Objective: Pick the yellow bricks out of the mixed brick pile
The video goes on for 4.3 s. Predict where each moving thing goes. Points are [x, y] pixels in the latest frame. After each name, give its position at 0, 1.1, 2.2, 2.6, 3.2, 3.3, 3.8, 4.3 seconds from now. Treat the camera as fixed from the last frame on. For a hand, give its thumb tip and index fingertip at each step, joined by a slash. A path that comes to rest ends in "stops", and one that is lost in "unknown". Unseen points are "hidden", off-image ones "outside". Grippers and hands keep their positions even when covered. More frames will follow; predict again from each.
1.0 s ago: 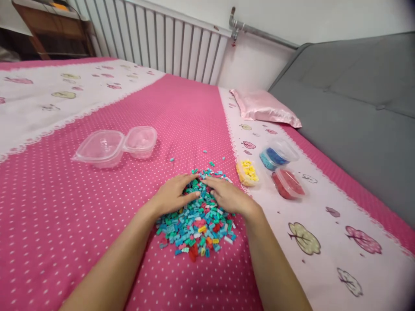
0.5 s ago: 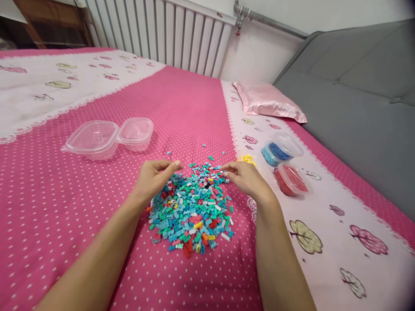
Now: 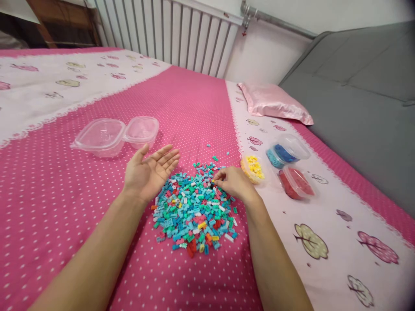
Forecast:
yellow brick: [212, 181] [192, 175] [146, 167] [144, 168] [143, 168] [145, 169] [153, 169] [157, 169]
left hand: [150, 145]/[170, 147] [173, 152]/[203, 161] [129, 152]/[147, 148] [129, 153]/[144, 148] [128, 154]/[140, 151] [130, 154]/[141, 151] [140, 154]/[152, 151] [146, 154]/[156, 153]
right hand: [218, 182]/[213, 183] [202, 167]/[197, 158] [201, 147]/[195, 150] [182, 158]/[175, 162] [190, 181]/[182, 183] [216, 179]/[202, 174] [237, 205]/[233, 194] [231, 209]/[226, 202]

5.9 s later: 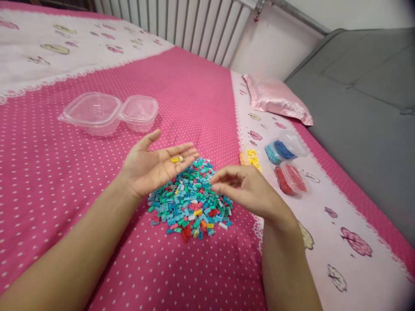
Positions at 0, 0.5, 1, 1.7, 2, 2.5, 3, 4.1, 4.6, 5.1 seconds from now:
yellow brick: [175, 160] [158, 151] [162, 151] [167, 155] [169, 156] [187, 171] [182, 166] [181, 165] [185, 171] [178, 164]
long yellow brick: [198, 213] [198, 213] [198, 213] [196, 195] [209, 176] [208, 161] [189, 163] [188, 163] [192, 168] [184, 162]
small yellow brick: [210, 225] [210, 225] [210, 225] [210, 225] [210, 225] [210, 225] [210, 225] [204, 208] [212, 168] [187, 157]
left hand: [164, 135]/[189, 144] [141, 130]/[165, 131] [145, 130]/[170, 133] [151, 132]/[178, 137] [155, 133]/[181, 139] [175, 140]/[205, 159] [170, 137]/[199, 154] [170, 136]/[198, 152] [175, 140]/[205, 158] [168, 140]/[195, 150]
right hand: [212, 188]/[208, 187] [207, 194]/[194, 189] [218, 180]/[212, 176] [202, 196]/[199, 197] [213, 178]/[211, 182] [215, 165]/[209, 163] [213, 199]/[208, 199] [210, 208]/[206, 211] [214, 172]/[212, 169] [200, 212]/[198, 208]

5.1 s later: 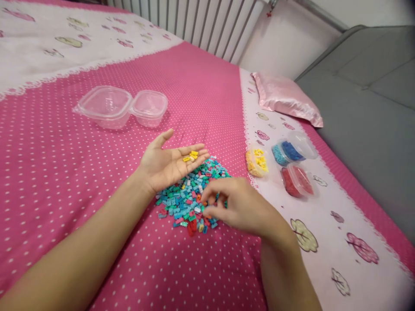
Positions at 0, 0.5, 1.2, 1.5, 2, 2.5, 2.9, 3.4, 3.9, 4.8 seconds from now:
yellow brick: [186, 159] [185, 157] [191, 163] [197, 169] [175, 151] stops
long yellow brick: [194, 156] [192, 155] [198, 160] [206, 168] hidden hidden hidden hidden hidden hidden
small yellow brick: [195, 153] [193, 151] [200, 157] [208, 165] hidden hidden hidden hidden hidden hidden
pale yellow brick: [200, 226] [210, 199] [222, 166] [218, 162] [184, 143] [183, 143] [183, 143] hidden hidden hidden
left hand: [177, 134]/[203, 146] [174, 132]/[199, 143] [181, 135]/[208, 150] [189, 138]/[219, 159] [162, 128]/[187, 134] [160, 128]/[186, 133] [160, 128]/[185, 133] [161, 129]/[184, 133] [160, 129]/[185, 133] [164, 130]/[187, 134]
right hand: [207, 207]/[205, 203] [210, 215]/[210, 221] [224, 167]/[225, 167] [223, 164]/[219, 161] [210, 187]/[196, 183] [224, 181]/[216, 169] [229, 174]/[222, 167] [224, 193]/[206, 202] [216, 184]/[208, 183] [211, 181]/[206, 181]

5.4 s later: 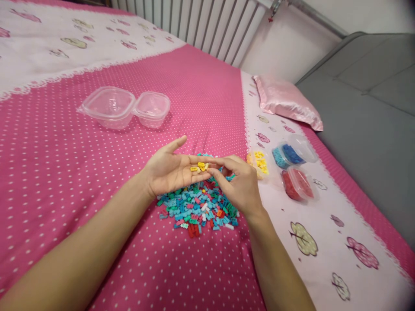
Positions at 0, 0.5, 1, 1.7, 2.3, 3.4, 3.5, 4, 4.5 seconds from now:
yellow brick: [194, 169] [184, 160] [185, 160] [195, 169] [182, 155] stops
left hand: [190, 140]/[216, 160] [177, 135]/[202, 148] [178, 135]/[202, 148] [189, 141]/[215, 160] [171, 131]/[196, 140] stops
right hand: [214, 169]/[208, 161] [209, 185]/[203, 185] [209, 193]/[204, 193] [217, 166]/[214, 158] [209, 181]/[201, 179] [207, 178]/[204, 177] [209, 175]/[207, 175] [225, 164]/[223, 161] [202, 179]/[201, 179]

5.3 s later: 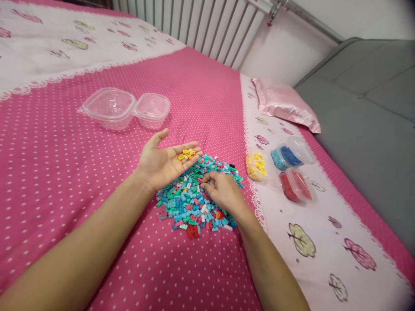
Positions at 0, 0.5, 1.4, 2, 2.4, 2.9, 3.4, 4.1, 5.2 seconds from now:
yellow brick: [182, 157] [183, 158] [197, 173] [168, 153] [168, 153] [167, 153] [168, 154] [177, 157] [187, 168]
left hand: [172, 133]/[196, 142] [173, 133]/[198, 144] [192, 146]/[216, 159] [154, 131]/[178, 135] [154, 131]/[177, 135] [155, 132]/[176, 135] [155, 131]/[178, 136] [167, 135]/[188, 141] [186, 142]/[207, 156]
right hand: [204, 184]/[202, 185] [222, 162]/[222, 160] [220, 161]/[216, 151] [190, 188]/[179, 176] [208, 191]/[207, 195] [189, 203]/[182, 197] [214, 214]/[213, 221] [207, 191]/[202, 191] [214, 203]/[209, 204]

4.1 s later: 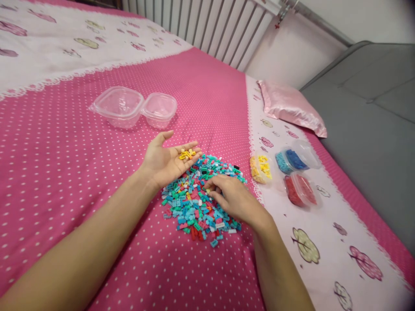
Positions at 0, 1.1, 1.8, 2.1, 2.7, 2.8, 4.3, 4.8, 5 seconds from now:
yellow brick: [183, 156] [193, 167] [193, 167] [193, 167] [192, 166] [192, 166] [177, 151] [178, 152] [183, 155]
left hand: [175, 134]/[194, 141] [193, 142]/[213, 156] [193, 142]/[213, 154] [192, 142]/[211, 156] [191, 142]/[211, 155] [190, 141]/[210, 154] [168, 128]/[189, 133] [170, 129]/[191, 135] [175, 131]/[197, 140]
right hand: [212, 191]/[206, 191] [219, 203]/[214, 204] [221, 216]/[216, 213] [221, 213]/[216, 215] [228, 199]/[221, 201] [228, 196]/[222, 198] [203, 204]/[196, 203] [203, 205]/[200, 206] [208, 190]/[206, 190]

